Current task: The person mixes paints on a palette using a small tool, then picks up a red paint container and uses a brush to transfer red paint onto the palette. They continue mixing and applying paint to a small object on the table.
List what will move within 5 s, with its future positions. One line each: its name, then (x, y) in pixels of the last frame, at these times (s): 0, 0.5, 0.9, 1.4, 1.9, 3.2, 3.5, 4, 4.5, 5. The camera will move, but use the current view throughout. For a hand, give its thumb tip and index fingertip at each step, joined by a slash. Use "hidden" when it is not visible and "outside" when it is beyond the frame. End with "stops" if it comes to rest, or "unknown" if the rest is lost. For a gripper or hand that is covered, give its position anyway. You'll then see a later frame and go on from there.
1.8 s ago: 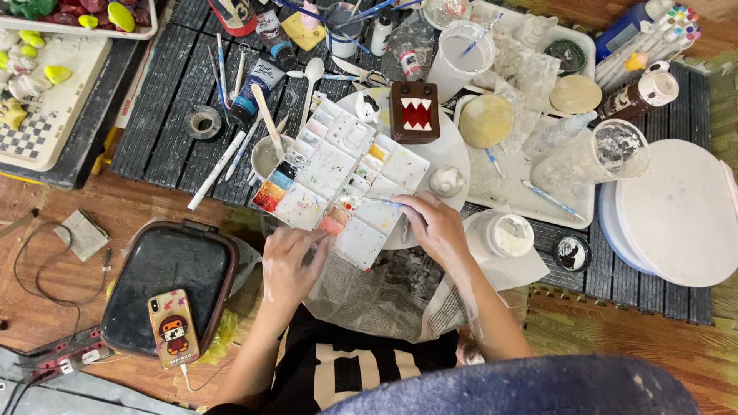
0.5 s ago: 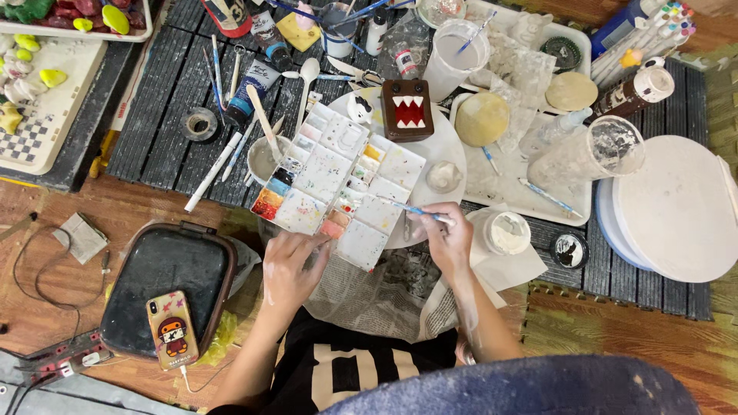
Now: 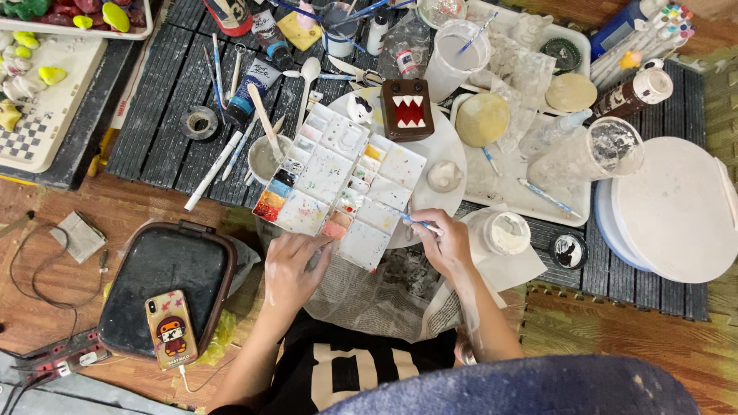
blue and white mixing tool: (411, 219) (406, 218) (410, 218) (413, 220) (410, 231) (540, 269) (564, 275) (565, 268) (560, 269) (559, 270)
small jar of white paint: (503, 232) (503, 232) (503, 232) (503, 232) (503, 232) (503, 232) (503, 231) (505, 248) (506, 254) (495, 237)
left hand: (328, 249)/(327, 239) (329, 249)/(328, 241) (329, 247)/(328, 240) (329, 248)/(328, 241) (329, 248)/(329, 240) (437, 297)/(439, 284) (496, 279)/(480, 219) (497, 267)/(506, 220) (494, 272)/(515, 227) (493, 261)/(494, 206)
right hand: (414, 225)/(416, 215) (428, 221)/(426, 217) (423, 223)/(423, 218) (426, 229)/(428, 223) (421, 240)/(426, 234) (556, 279)/(554, 275) (588, 287)/(589, 286) (567, 262)/(575, 267) (552, 266)/(567, 266) (575, 277)/(580, 275)

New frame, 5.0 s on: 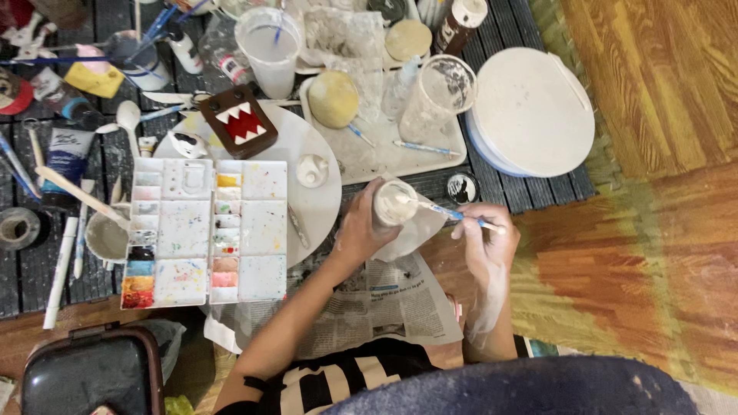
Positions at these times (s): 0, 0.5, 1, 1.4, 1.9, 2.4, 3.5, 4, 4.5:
blue and white mixing tool: (453, 214) (315, 228) (285, 230) (287, 228) (288, 231) (292, 236) (468, 193) (453, 201) (455, 206)
white folding paint palette: (209, 233) (209, 233) (209, 233) (215, 223) (215, 222) (219, 223) (221, 217) stops
left hand: (400, 227)/(378, 176) (263, 344)/(263, 325) (190, 300)/(177, 290) (197, 291)/(182, 286) (198, 294)/(187, 292) (200, 296)/(190, 292) (346, 285)/(337, 262) (421, 244)/(383, 187) (424, 225)/(406, 178)
right hand: (468, 216)/(471, 212) (339, 218)/(337, 218) (304, 224)/(306, 220) (301, 227)/(303, 220) (301, 234)/(301, 228) (307, 239)/(307, 231) (496, 197)/(498, 199) (458, 199)/(473, 199) (437, 199)/(454, 200)

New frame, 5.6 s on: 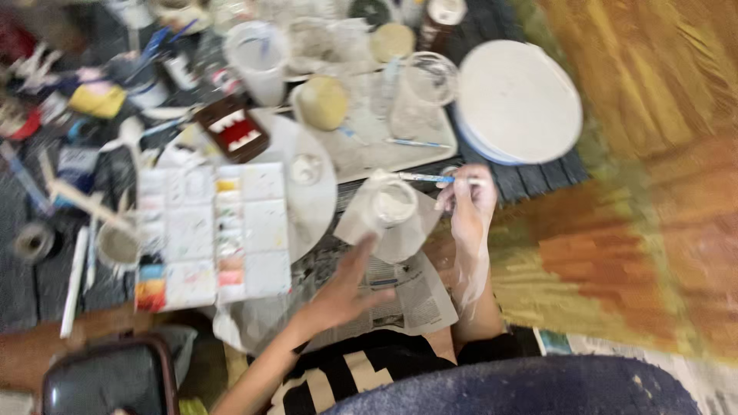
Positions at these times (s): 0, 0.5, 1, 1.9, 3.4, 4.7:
blue and white mixing tool: (431, 178) (273, 252) (273, 262) (268, 264) (274, 249) (267, 250)
left hand: (390, 295)/(371, 236) (151, 346)/(140, 335) (176, 329)/(152, 319) (183, 321)/(149, 313) (205, 319)/(117, 309) (210, 318)/(123, 308)
right hand: (459, 178)/(459, 178) (291, 256)/(294, 247) (291, 264)/(285, 257) (291, 265)/(284, 260) (291, 243)/(293, 238) (277, 241)/(277, 236)

